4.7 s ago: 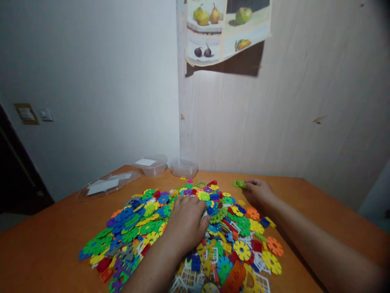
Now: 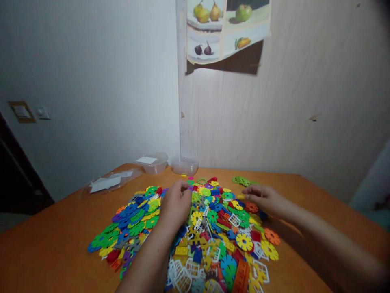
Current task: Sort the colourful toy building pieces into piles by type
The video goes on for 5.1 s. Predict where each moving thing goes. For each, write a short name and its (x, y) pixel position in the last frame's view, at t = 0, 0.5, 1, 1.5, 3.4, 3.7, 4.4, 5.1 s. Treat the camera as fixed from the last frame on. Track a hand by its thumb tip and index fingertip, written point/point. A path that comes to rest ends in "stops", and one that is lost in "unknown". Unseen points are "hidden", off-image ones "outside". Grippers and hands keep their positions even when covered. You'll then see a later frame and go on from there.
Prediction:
left hand: (187, 191)/(189, 189) (190, 197)/(192, 198) (199, 212)/(202, 207) (194, 211)/(198, 209) (193, 201)/(194, 199) (196, 203)/(195, 203) (204, 213)/(196, 200) (186, 201)/(185, 198)
right hand: (243, 199)/(241, 198) (244, 217)/(236, 211) (240, 214)/(236, 214) (233, 200)/(229, 200) (240, 201)/(238, 199) (247, 197)/(245, 193) (210, 204)/(209, 193) unknown

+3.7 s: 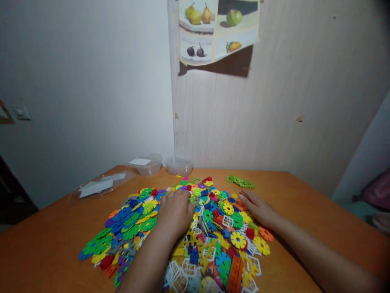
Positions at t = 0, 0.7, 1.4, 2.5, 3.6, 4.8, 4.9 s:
left hand: (191, 203)/(190, 203) (199, 212)/(192, 200) (182, 202)/(180, 199) (180, 190)/(183, 187) (186, 190)/(180, 198) (177, 190)/(177, 186) (178, 191)/(178, 186)
right hand: (240, 196)/(239, 191) (205, 204)/(204, 193) unknown

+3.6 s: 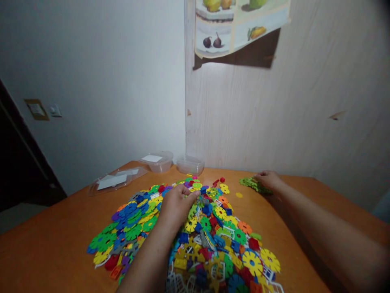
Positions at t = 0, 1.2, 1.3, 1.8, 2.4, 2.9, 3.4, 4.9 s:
lime green lattice piece: hidden (192, 198) (194, 200) (211, 200) (253, 184) (251, 181) stops
left hand: (198, 191)/(191, 198) (188, 190)/(188, 186) (189, 191)/(189, 186) (208, 195)/(203, 186) (162, 176)/(159, 177) (161, 177)/(159, 178) (158, 176)/(157, 177) (166, 207)/(171, 202)
right hand: (256, 176)/(258, 180) (221, 195)/(217, 196) (221, 197)/(217, 201) (215, 191)/(217, 197) (260, 180)/(259, 180) (249, 185)/(258, 181) unknown

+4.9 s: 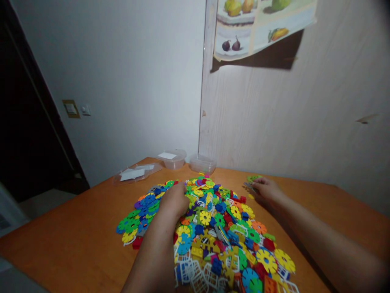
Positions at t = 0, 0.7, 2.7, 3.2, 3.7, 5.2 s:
grey triangle piece: (249, 187) (231, 180) stops
left hand: (181, 200)/(185, 196) (183, 198)/(187, 195) outside unknown
right hand: (250, 184)/(253, 185) (232, 185)/(235, 185) (279, 220)/(282, 230) outside outside outside/(282, 282)

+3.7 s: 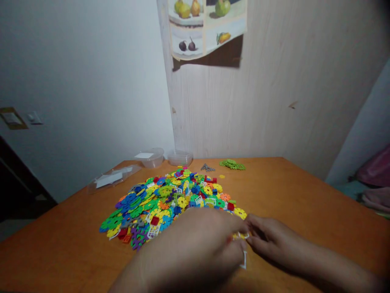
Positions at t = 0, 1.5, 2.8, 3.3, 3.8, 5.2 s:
left hand: (238, 247)/(246, 253) (190, 171)/(193, 172) (151, 165)/(150, 166) (152, 164)/(151, 166) (161, 166)/(161, 167) (195, 199)/(202, 199)
right hand: (252, 240)/(252, 241) (238, 240)/(242, 231) unknown

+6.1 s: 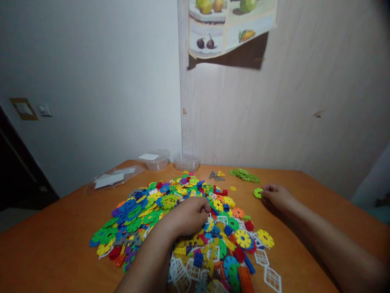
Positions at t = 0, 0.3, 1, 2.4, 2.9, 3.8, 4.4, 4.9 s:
orange flower disc: (238, 212) (238, 212) (239, 208) (254, 191) stops
yellow flower disc: (265, 238) (265, 238) (265, 238) (260, 221) (256, 193) stops
yellow flower disc: (243, 238) (243, 238) (243, 238) (243, 238) (243, 238) (244, 238) (249, 194) (263, 187)
blue flower disc: hidden hidden hidden hidden hidden hidden (244, 203) (255, 192)
left hand: (204, 217)/(209, 219) (204, 213)/(208, 217) (209, 210)/(209, 213) (210, 208)/(209, 211) (209, 208)/(209, 211) (206, 220)/(214, 213) (205, 216)/(210, 211) (205, 214)/(210, 211)
right hand: (258, 192)/(263, 193) (253, 194)/(259, 195) (239, 208)/(241, 210) (258, 224)/(259, 221) (258, 193)/(259, 191) (247, 247)/(247, 233) (244, 195)/(249, 202) (260, 184)/(262, 191)

